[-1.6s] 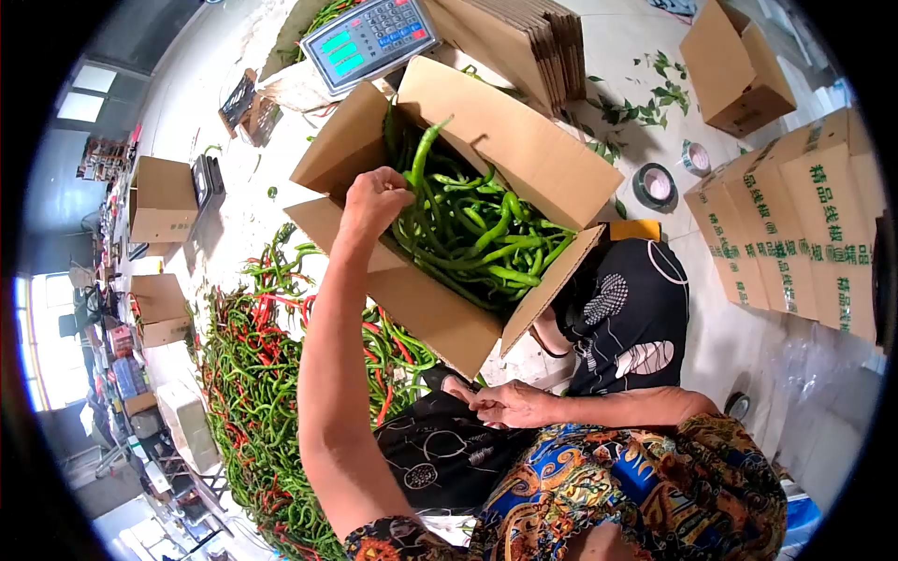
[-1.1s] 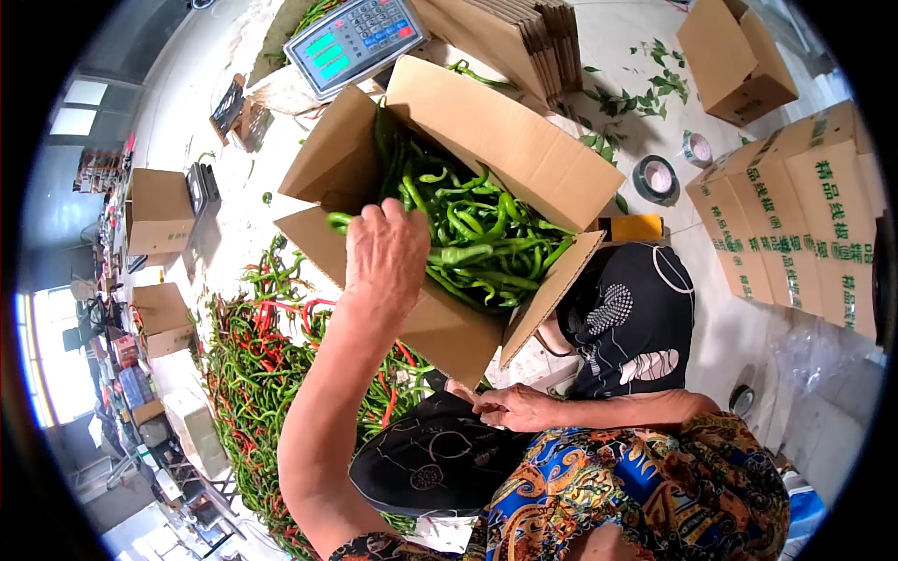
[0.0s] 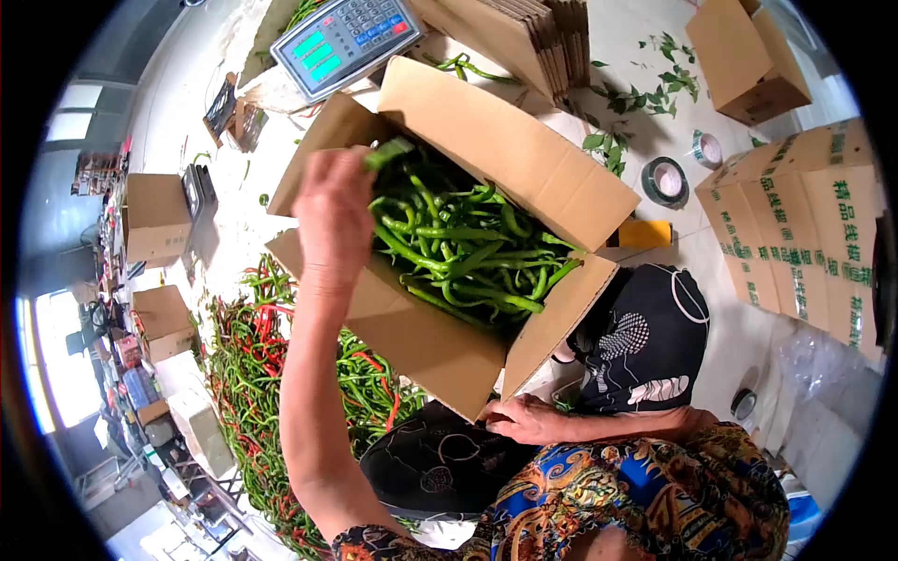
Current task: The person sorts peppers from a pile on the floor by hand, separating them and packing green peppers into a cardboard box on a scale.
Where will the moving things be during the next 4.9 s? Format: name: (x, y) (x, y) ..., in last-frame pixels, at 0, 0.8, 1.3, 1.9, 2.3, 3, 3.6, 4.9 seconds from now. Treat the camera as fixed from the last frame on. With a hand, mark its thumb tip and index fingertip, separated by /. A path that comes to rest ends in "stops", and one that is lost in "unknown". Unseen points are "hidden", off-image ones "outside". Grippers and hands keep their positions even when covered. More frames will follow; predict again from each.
left hand: (363, 170)/(365, 151) (290, 555)/(275, 411) outside/(346, 489) (362, 515)/(389, 461) (360, 518)/(372, 463) outside/(351, 488) outside/(356, 560) (493, 560)/outside
right hand: (490, 431)/(484, 418) (467, 461)/(460, 451) (449, 546)/(417, 516) (404, 515)/(402, 507) (415, 517)/(405, 497) (449, 533)/(433, 537) (447, 530)/(432, 521) (445, 518)/(436, 514)

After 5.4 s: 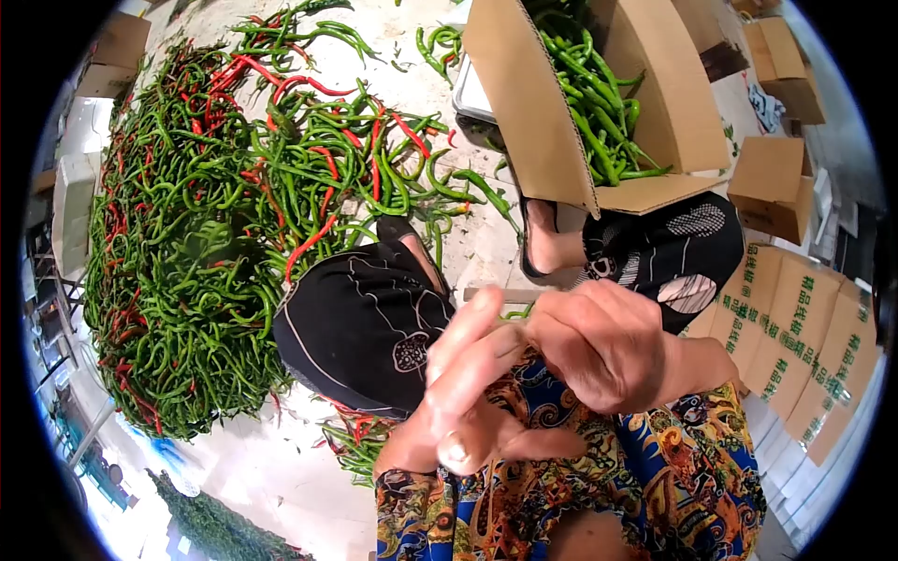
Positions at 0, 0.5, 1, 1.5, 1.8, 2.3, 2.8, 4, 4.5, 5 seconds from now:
bunch of long green peppers: hidden hidden hidden hidden hidden (471, 258) (471, 198) (484, 186) (473, 193) (445, 188)
long red pepper: (376, 165) (376, 165) (376, 165) (376, 165) (376, 165) (376, 165) (391, 145) (394, 153) stops
bent light green pepper: hidden hidden hidden hidden hidden hidden hidden hidden (351, 224) (446, 217)
left hand: (554, 431)/(448, 362) (368, 203)/(359, 184) (415, 207)/(414, 197) (489, 214)/(496, 210) (442, 211)/(443, 211) (389, 194)/(375, 188) (418, 202)/(417, 200) (423, 205)/(423, 188) (336, 232)/(325, 213) (432, 220)/(434, 199)
right hand: (544, 336)/(541, 325) (472, 278)/(465, 266) (468, 233)/(460, 235) (485, 216)/(477, 224) (513, 222)/(512, 223) (494, 249)/(497, 243) (473, 193)/(476, 183) (472, 177)/(472, 181) (459, 194)/(458, 191) (422, 187)/(431, 183)

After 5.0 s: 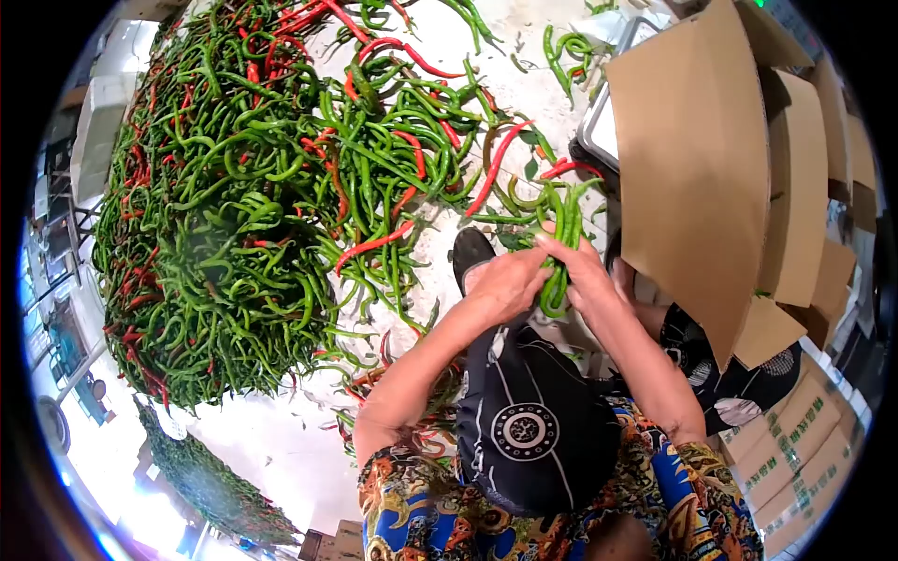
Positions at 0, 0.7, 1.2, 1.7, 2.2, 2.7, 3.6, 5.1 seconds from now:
bunch of long green peppers: (563, 241) (576, 232) (600, 219) (599, 242) (588, 247) (586, 245) (586, 219) (569, 225)
left hand: (539, 272)/(546, 247) (546, 256)/(549, 248) (533, 245)/(536, 250) (414, 170)/(404, 177) (375, 160)/(355, 164) (374, 178)/(388, 187) (350, 146)/(349, 142) (549, 251)/(549, 236)
right hand: (542, 236)/(545, 226) (569, 219)/(566, 210) (582, 216)/(578, 209) (579, 251)/(579, 232) (571, 251)/(574, 231) (572, 246)/(571, 230) (573, 217)/(573, 204) (571, 237)/(560, 211)

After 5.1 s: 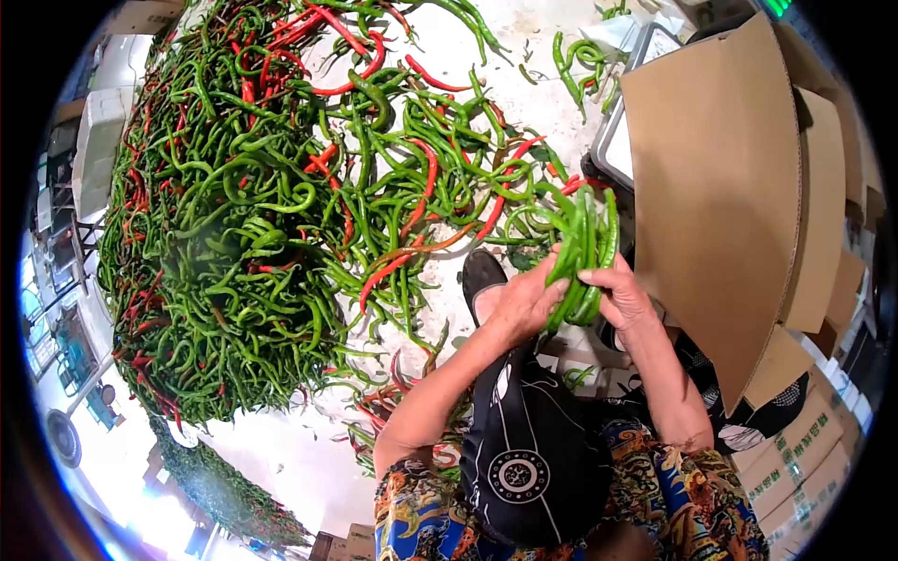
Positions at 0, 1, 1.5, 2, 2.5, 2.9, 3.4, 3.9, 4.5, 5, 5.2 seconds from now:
bunch of long green peppers: (582, 255) (626, 260) (636, 297) (633, 297) (627, 294) (622, 293) (615, 298) (618, 303) (644, 297) (631, 300) (625, 301)
curled green pepper: hidden hidden (521, 174) (586, 171) (556, 181) stops
thick green pepper: hidden hidden hidden hidden hidden (315, 165) (238, 207) (265, 166) (505, 262) hidden hidden
thin green pepper: hidden hidden hidden hidden hidden hidden hidden hidden hidden (416, 182) (402, 201)
left hand: (561, 283)/(562, 265) (521, 203)/(517, 178) (499, 181)/(498, 148) (560, 189)/(567, 162) (381, 188)/(370, 171) (335, 191)/(335, 187) (274, 231)/(280, 212) (265, 239)/(258, 205) (499, 266)/(499, 247) (415, 210)/(408, 199) (404, 244)/(401, 222)
right hand: (585, 270)/(573, 239) (617, 247)/(617, 228) (626, 302)/(624, 278) (622, 297)/(624, 272) (613, 297)/(616, 273) (613, 293)/(615, 270) (608, 294)/(612, 273) (608, 303)/(608, 279) (634, 310)/(639, 281) (616, 319)/(621, 290) (611, 321)/(615, 291)

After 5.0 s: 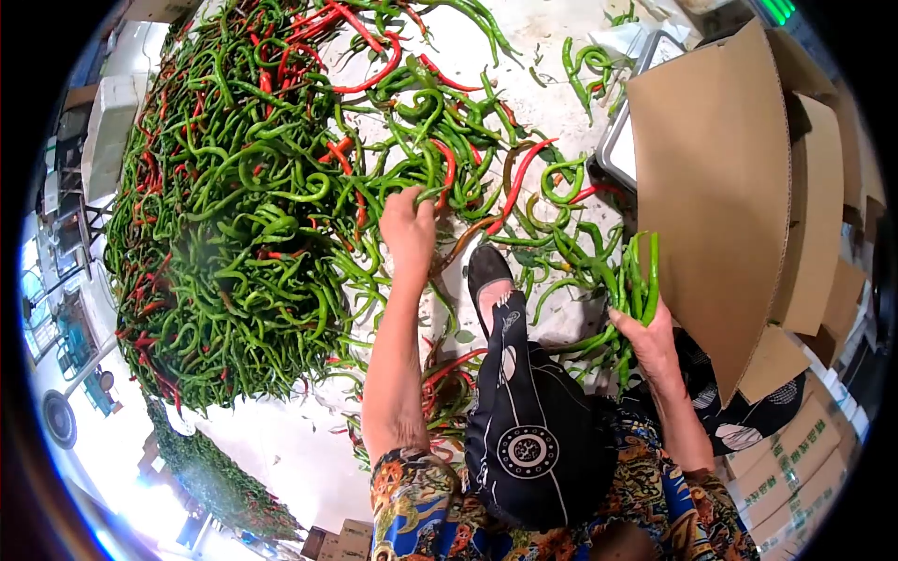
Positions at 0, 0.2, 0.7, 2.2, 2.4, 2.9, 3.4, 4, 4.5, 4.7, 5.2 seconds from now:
bunch of long green peppers: (631, 295) (625, 296) (651, 304) (634, 303) (628, 304) (640, 308) (647, 323) (699, 398) (777, 451) stops
handful of curved green peppers: hidden hidden hidden (403, 185) (372, 183) (323, 203) (384, 301) (589, 429) hidden (843, 265) (841, 365)
thin green pepper: (428, 175) (415, 190) (534, 261) hidden hidden hidden hidden hidden hidden hidden hidden
left hand: (425, 202)/(419, 191) (415, 231)/(413, 210) (531, 276)/(540, 258) (390, 201)/(387, 169) (341, 202)/(337, 173) (308, 190)/(309, 171) (347, 271)/(355, 195) (560, 413)/(576, 238) unknown
right hand: (616, 311)/(622, 285) (612, 314)/(616, 286) (633, 319)/(640, 288) (620, 322)/(625, 294) (615, 325)/(620, 294) (628, 332)/(633, 293) (636, 352)/(641, 311) (675, 445)/(692, 393) (779, 467)/(786, 417) (776, 458)/(786, 411) (785, 447)/(796, 416)

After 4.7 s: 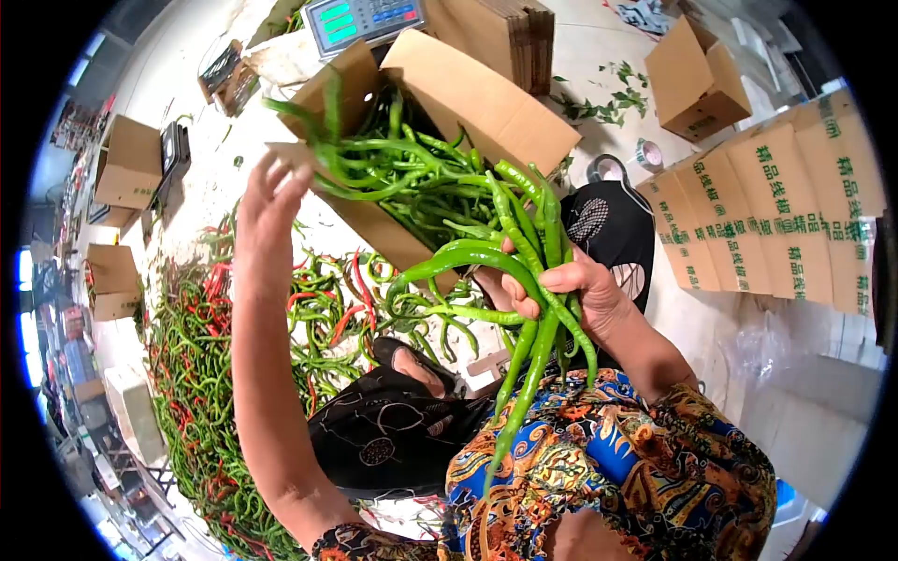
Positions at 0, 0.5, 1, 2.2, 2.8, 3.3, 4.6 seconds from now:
bunch of long green peppers: (533, 266) (553, 267) (517, 266) (527, 216) (465, 226) (466, 226) (423, 168)
handful of curved green peppers: (351, 157) (424, 170) hidden hidden hidden hidden hidden
left hand: (299, 168)/(286, 152) (398, 231)/(404, 215) (402, 225)/(404, 173) (399, 322)/(398, 311) (455, 250)/(464, 235) (390, 200)/(410, 195) (306, 185)/(288, 176)
right hand: (551, 282)/(502, 245) (579, 257)/(521, 231) (550, 313)/(479, 279) (555, 183)/(500, 169) (444, 268)/(429, 152) (492, 194)/(462, 183) (448, 133)/(446, 106)

